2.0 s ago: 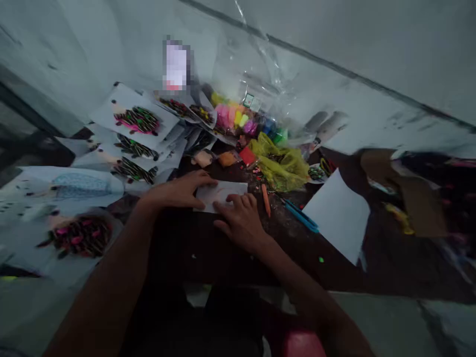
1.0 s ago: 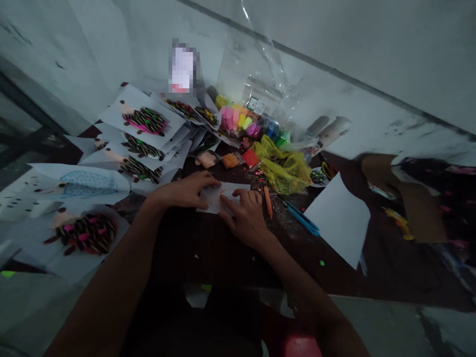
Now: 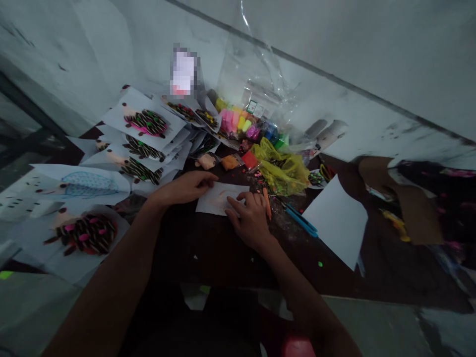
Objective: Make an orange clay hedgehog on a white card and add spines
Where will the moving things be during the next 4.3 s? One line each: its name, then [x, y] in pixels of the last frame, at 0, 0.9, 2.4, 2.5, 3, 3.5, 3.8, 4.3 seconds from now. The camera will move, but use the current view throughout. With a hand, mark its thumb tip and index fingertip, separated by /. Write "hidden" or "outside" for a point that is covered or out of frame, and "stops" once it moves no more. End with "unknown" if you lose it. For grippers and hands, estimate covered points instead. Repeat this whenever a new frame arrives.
small white card with sketch: [221, 198] [233, 195] [230, 211] stops
packet of orange clay: [231, 162] [231, 162] [231, 162] [231, 162] [235, 164] [243, 180] [247, 183] [240, 185]
left hand: [208, 189]/[218, 181] [219, 180]/[218, 182] [217, 178]/[220, 176] [218, 182]/[223, 174] [230, 171]/[231, 163] [242, 175]/[244, 175] [247, 185]/[246, 179] [238, 185]/[240, 176]
right hand: [225, 208]/[226, 198] [257, 191]/[257, 178] [271, 192]/[270, 197] [273, 191]/[271, 195] [254, 183]/[252, 186] [258, 179]/[256, 175] [257, 181]/[253, 189] [250, 184]/[249, 190]

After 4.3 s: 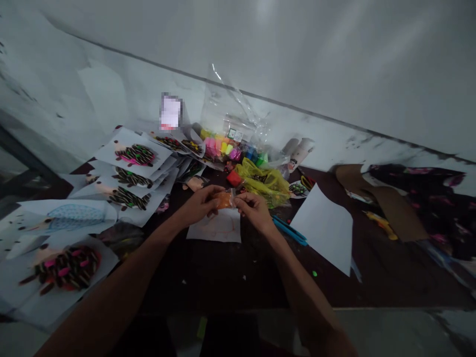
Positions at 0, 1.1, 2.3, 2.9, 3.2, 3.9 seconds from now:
packet of orange clay: [224, 200] [223, 202] [221, 201] [216, 189] [219, 190] [220, 185]
orange clay piece (hedgehog body): hidden hidden [230, 207] [240, 194] [243, 197] [233, 201]
left hand: [223, 201]/[225, 193] [222, 204]/[226, 198] [226, 204]/[222, 202] [217, 190]/[216, 184] [220, 189]/[219, 186] [213, 183]/[220, 183]
right hand: [233, 198]/[233, 204] [227, 204]/[227, 200] [224, 209]/[220, 207] [239, 194]/[240, 198] [243, 192]/[244, 201] [232, 203]/[234, 204]

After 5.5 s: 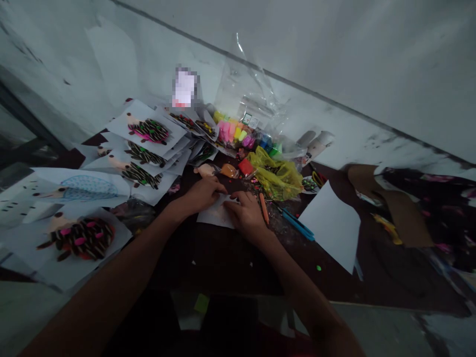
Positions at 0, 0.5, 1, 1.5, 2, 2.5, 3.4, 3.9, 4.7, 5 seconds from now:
right hand: [228, 206]/[221, 203] [231, 213]/[224, 205] [237, 210]/[224, 199] [235, 214]/[226, 203] [238, 215]/[225, 203] [242, 213]/[231, 200] [240, 218]/[229, 204] [240, 217]/[231, 207] [240, 214]/[235, 204] [239, 217]/[236, 205]

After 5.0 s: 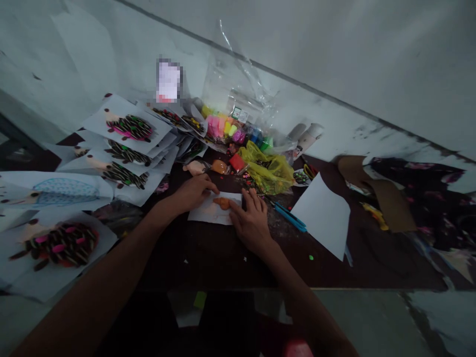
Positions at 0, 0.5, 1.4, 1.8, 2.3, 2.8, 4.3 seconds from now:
right hand: [232, 213]/[228, 201] [228, 217]/[226, 206] [235, 218]/[232, 205] [224, 214]/[221, 201] [216, 217]/[217, 203] [219, 219]/[219, 205] [223, 175]/[225, 163]

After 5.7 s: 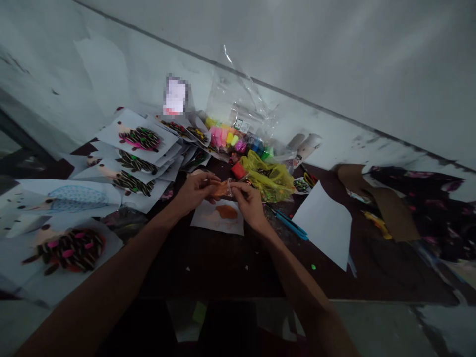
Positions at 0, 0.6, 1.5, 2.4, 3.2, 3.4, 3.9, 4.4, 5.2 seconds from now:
small pinch of orange clay: hidden hidden hidden hidden hidden [232, 189] [237, 188] [235, 206] [229, 211]
left hand: [221, 188]/[220, 182] [218, 188]/[220, 183] [216, 194]/[220, 193] [219, 192]/[220, 189] [221, 189]/[222, 189] [218, 181]/[216, 186] [220, 185]/[220, 188] [224, 179]/[221, 178] [213, 201]/[219, 202]
right hand: [232, 188]/[226, 187] [224, 193]/[223, 192] [225, 196]/[219, 191] [220, 199]/[220, 193] [225, 197]/[227, 201] [233, 190]/[237, 196] [243, 189]/[248, 193] [234, 206]/[236, 211] [226, 214]/[225, 216]

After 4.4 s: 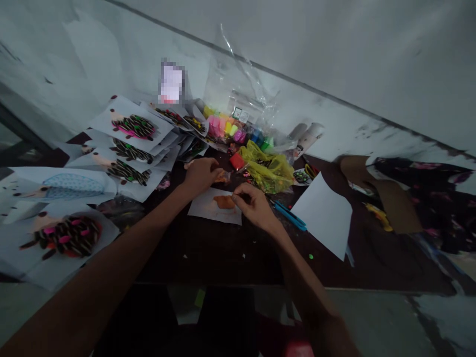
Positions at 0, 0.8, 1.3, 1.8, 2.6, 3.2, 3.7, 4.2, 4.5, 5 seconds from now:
left hand: [223, 169]/[220, 168] [211, 191]/[218, 193] [210, 192]/[218, 191] [210, 192]/[219, 191] [210, 192]/[219, 191] [210, 192]/[218, 192] [209, 192]/[218, 191] [210, 192]/[221, 194] [215, 198]/[221, 196] [213, 215]/[223, 197]
right hand: [232, 196]/[234, 201] [225, 205]/[223, 206] [226, 206]/[217, 200] [230, 213]/[217, 210] [233, 214]/[219, 208] [242, 216]/[229, 205] [239, 216]/[226, 206] [239, 219]/[225, 212] [240, 219]/[229, 212] [245, 218]/[233, 209]

